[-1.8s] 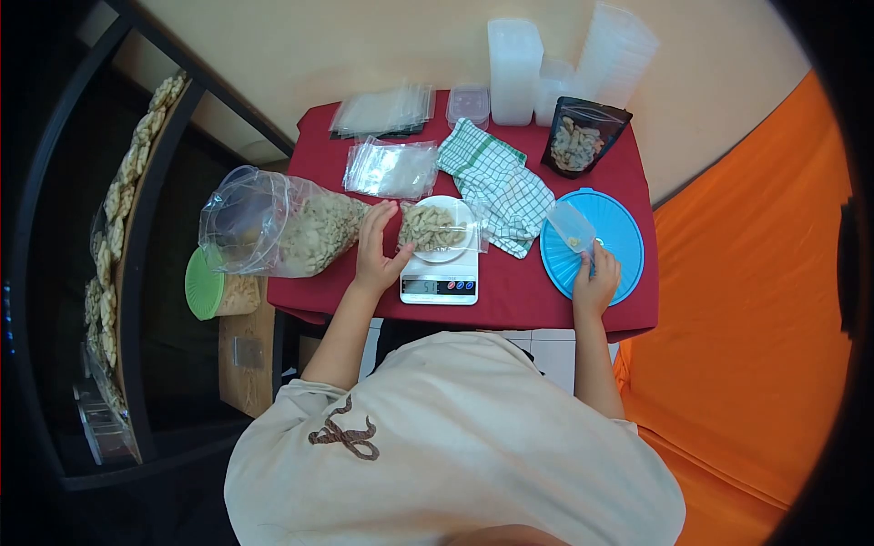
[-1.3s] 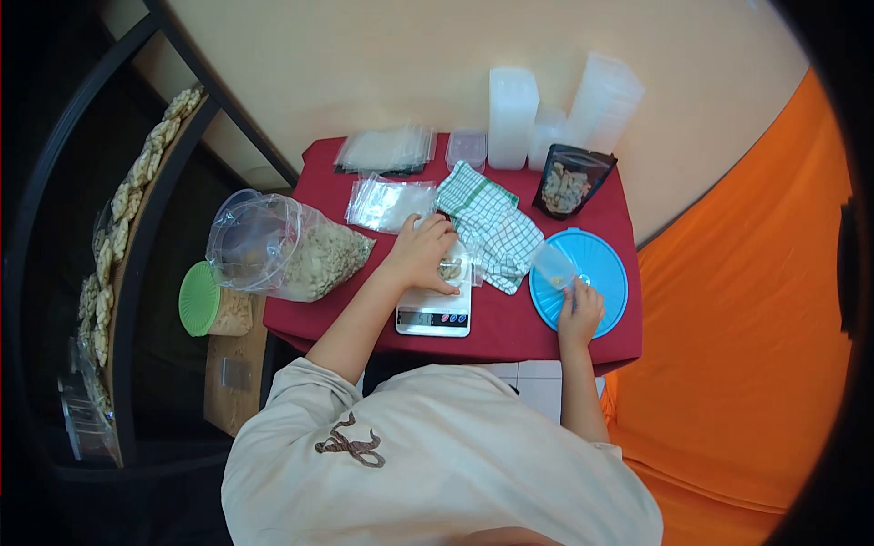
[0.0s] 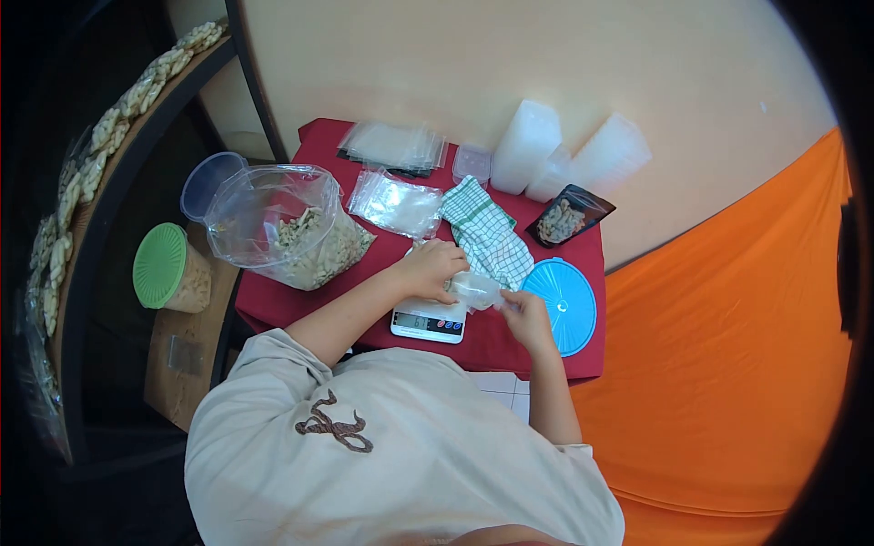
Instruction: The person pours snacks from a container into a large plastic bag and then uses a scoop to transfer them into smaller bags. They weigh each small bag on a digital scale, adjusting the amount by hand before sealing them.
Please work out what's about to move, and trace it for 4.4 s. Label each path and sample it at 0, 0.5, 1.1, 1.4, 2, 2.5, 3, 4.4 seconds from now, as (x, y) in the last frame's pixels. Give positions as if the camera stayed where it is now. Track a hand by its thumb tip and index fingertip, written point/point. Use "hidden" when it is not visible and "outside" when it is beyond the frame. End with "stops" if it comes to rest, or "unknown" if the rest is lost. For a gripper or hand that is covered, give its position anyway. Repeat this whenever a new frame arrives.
translucent plastic scoop: (479, 289) (483, 289) (542, 289) (552, 287) (542, 287) (521, 291) (497, 281) (537, 286)
small clear zip bag of snacks: (445, 283) (451, 279) (454, 267) (434, 268) (434, 268) (443, 270) (456, 276) (457, 273)
left hand: (454, 298)/(465, 269) (452, 299)/(467, 265) (464, 287)/(465, 230) (412, 296)/(400, 243) (408, 295)/(390, 249) (440, 289)/(433, 235) (457, 296)/(467, 256) (458, 301)/(467, 248)
right hand: (499, 308)/(501, 292) (501, 311)/(507, 296) (550, 313)/(558, 300) (557, 310)/(566, 300) (550, 310)/(559, 299) (540, 308)/(543, 294) (522, 293)/(522, 276) (544, 309)/(552, 298)

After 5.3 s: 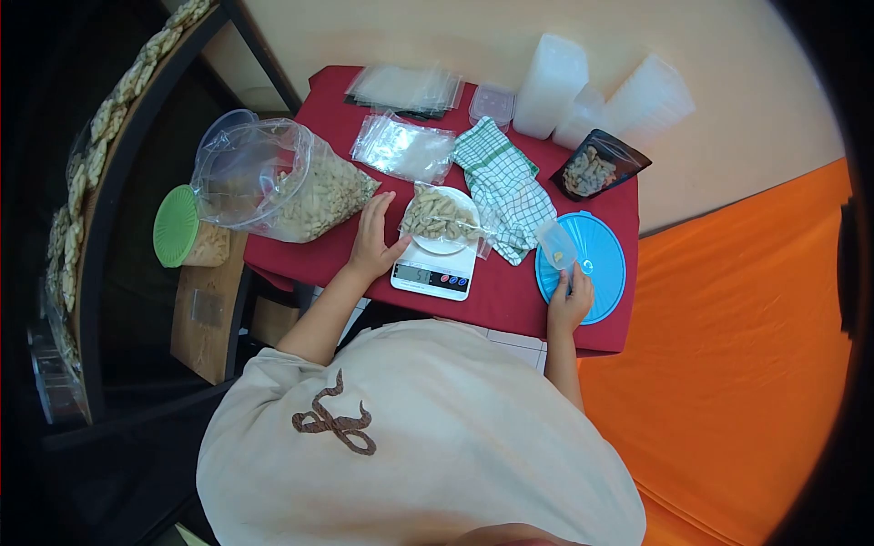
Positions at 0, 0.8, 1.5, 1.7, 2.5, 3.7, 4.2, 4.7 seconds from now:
translucent plastic scoop: (556, 246) (555, 247) (302, 156) (236, 163) (558, 231) (552, 246) stops
small clear zip bag of snacks: (441, 218) (425, 223) (359, 264) (340, 277) (357, 261) (404, 240) (380, 247) (386, 267)
left hand: (412, 238)/(390, 194) (424, 209)/(415, 166) (377, 284)/(369, 225) (350, 301)/(345, 242) (360, 294)/(378, 238) (394, 271)/(419, 234) (361, 214)/(372, 209) (373, 239)/(378, 236)
right hand: (565, 274)/(575, 263) (563, 275)/(573, 263) (352, 178)/(340, 138) (270, 159)/(242, 140) (554, 265)/(569, 256) (432, 199)/(429, 194) (401, 237)/(401, 232) (413, 282)/(418, 274)

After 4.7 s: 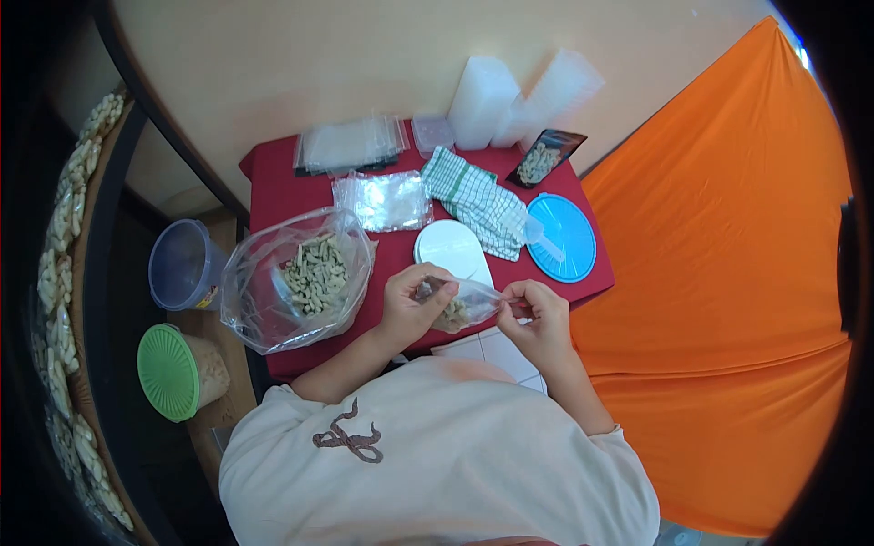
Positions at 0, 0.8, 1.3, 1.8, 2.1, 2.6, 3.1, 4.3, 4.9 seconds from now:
small clear zip bag of snacks: (459, 307) (425, 344) (359, 378) (343, 384) (343, 381) (406, 359) (453, 328) (536, 295) (550, 298)
left hand: (453, 288)/(450, 285) (413, 334)/(413, 328) (352, 369)/(349, 362) (335, 380)/(330, 372) (342, 374)/(338, 366) (401, 352)/(403, 346) (434, 323)/(440, 319) (515, 287)/(520, 287) (539, 296)/(540, 292)
right hand: (503, 305)/(506, 297) (459, 337)/(460, 332) (390, 364)/(390, 359) (365, 371)/(363, 366) (372, 363)/(370, 359) (419, 352)/(420, 343) (462, 323)/(464, 315) (560, 276)/(565, 271) (561, 285)/(563, 280)

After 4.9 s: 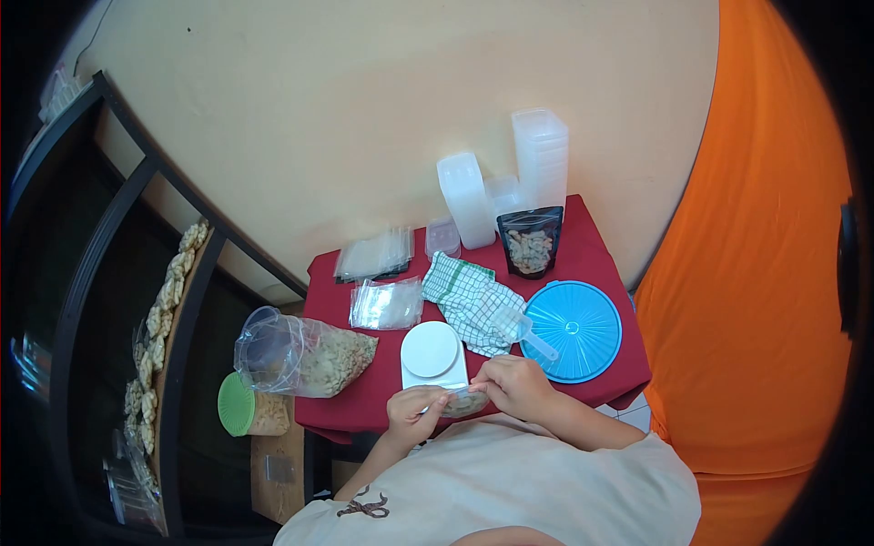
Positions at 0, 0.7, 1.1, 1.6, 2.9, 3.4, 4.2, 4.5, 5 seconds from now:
small clear zip bag of snacks: (463, 401) (491, 376) (463, 246) (477, 266) stops
small clear zip bag: hidden hidden hidden (376, 308) (393, 372) (415, 367) (407, 372) (397, 371) (399, 368)
left hand: (443, 398)/(450, 394) (434, 400)/(398, 364) (391, 412)/(375, 387) (358, 416)/(354, 397) (407, 379)/(378, 339) (420, 402)/(395, 358) (400, 401)/(408, 397) (392, 403)/(398, 397) (401, 394)/(404, 392)
right hand: (474, 389)/(483, 385) (491, 358)/(499, 360) (465, 252)/(467, 248) (398, 325)/(395, 314) (412, 382)/(407, 373) (431, 377)/(435, 370) (405, 405)/(409, 398) (397, 407)/(398, 400) (401, 404)/(405, 391)

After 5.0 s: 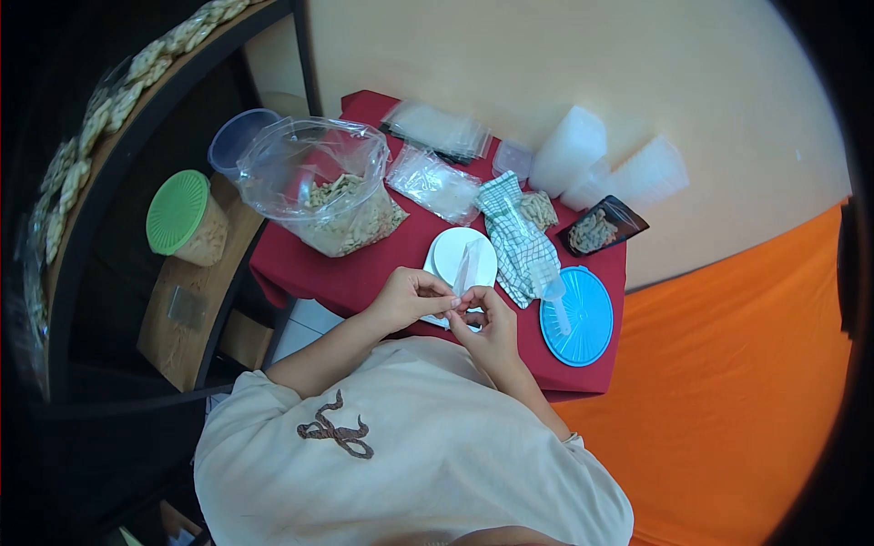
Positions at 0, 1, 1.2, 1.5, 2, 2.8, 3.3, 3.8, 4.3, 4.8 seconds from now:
translucent plastic scoop: (554, 291) (554, 291) (554, 291) (554, 291) (554, 291) (565, 274) (304, 156) (389, 216) (338, 204) (360, 212)
small clear zip bag: (467, 272) (472, 288) (483, 290) (495, 301) (514, 326) (292, 317) (256, 272) (303, 269) (297, 257) (285, 249)
large clear plastic bag of snacks: (326, 190) (326, 190) (326, 190) (326, 190) (326, 190) (326, 190) (326, 190) (387, 214) (341, 204) (374, 217)
left hand: (452, 301)/(452, 300) (479, 320)/(503, 250) (487, 321)/(514, 263) (501, 325)/(520, 272) (520, 343)/(539, 310) (277, 350)/(291, 237) (252, 287)/(288, 254) (300, 290)/(317, 261) (295, 278)/(309, 247) (287, 268)/(296, 240)
right hand: (450, 313)/(461, 301) (495, 299)/(495, 301) (501, 304)/(505, 305) (488, 323)/(497, 318) (549, 328)/(530, 324) (579, 303)/(581, 296) (331, 159)/(343, 146) (396, 207)/(394, 204) (350, 192)/(364, 199) (379, 203)/(393, 201)

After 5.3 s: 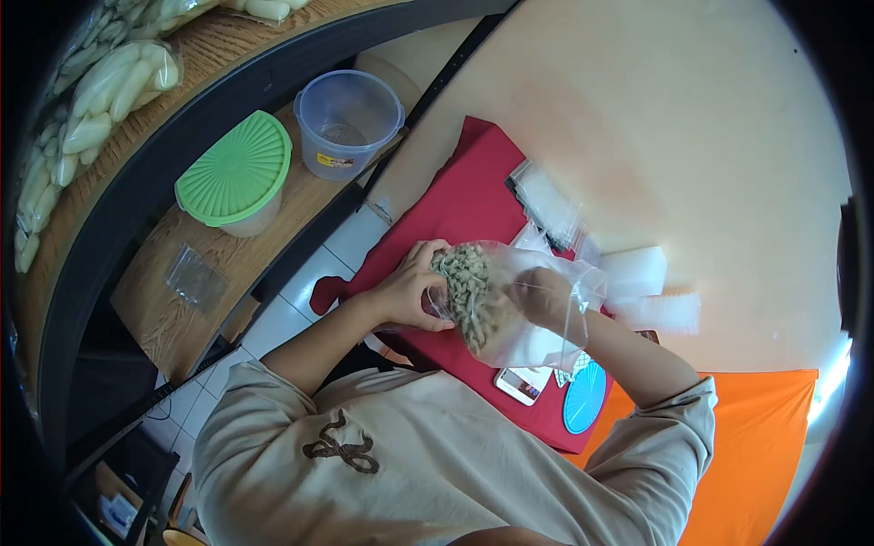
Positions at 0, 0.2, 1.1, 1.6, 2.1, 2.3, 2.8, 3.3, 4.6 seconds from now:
translucent plastic scoop: (489, 293) (495, 294) (495, 299) (525, 287) (559, 312) (560, 303) (582, 286) (624, 292) (625, 261)
small clear zip bag: (432, 303) (433, 299) (434, 313) (422, 307) (510, 340) (552, 395) (573, 330) (633, 319) (627, 366)
large clear plastic bag of snacks: (501, 300) (503, 304) (506, 316) (491, 303) (553, 338) stops
left hand: (445, 327)/(439, 298) (451, 321)/(442, 294) (454, 315)/(457, 295) (439, 302)/(448, 279) (492, 402)/(544, 313) (528, 434)/(583, 380) (552, 374)/(610, 298) (621, 359)/(649, 292) (663, 368)/(687, 255)
right hand: (507, 288)/(518, 292) (510, 294)/(516, 303) (522, 306)/(515, 311) (558, 317)/(548, 326) (588, 338)/(576, 347) (588, 331)/(575, 339) (616, 316)/(600, 326) (658, 324)/(641, 329) (613, 336)/(628, 321)

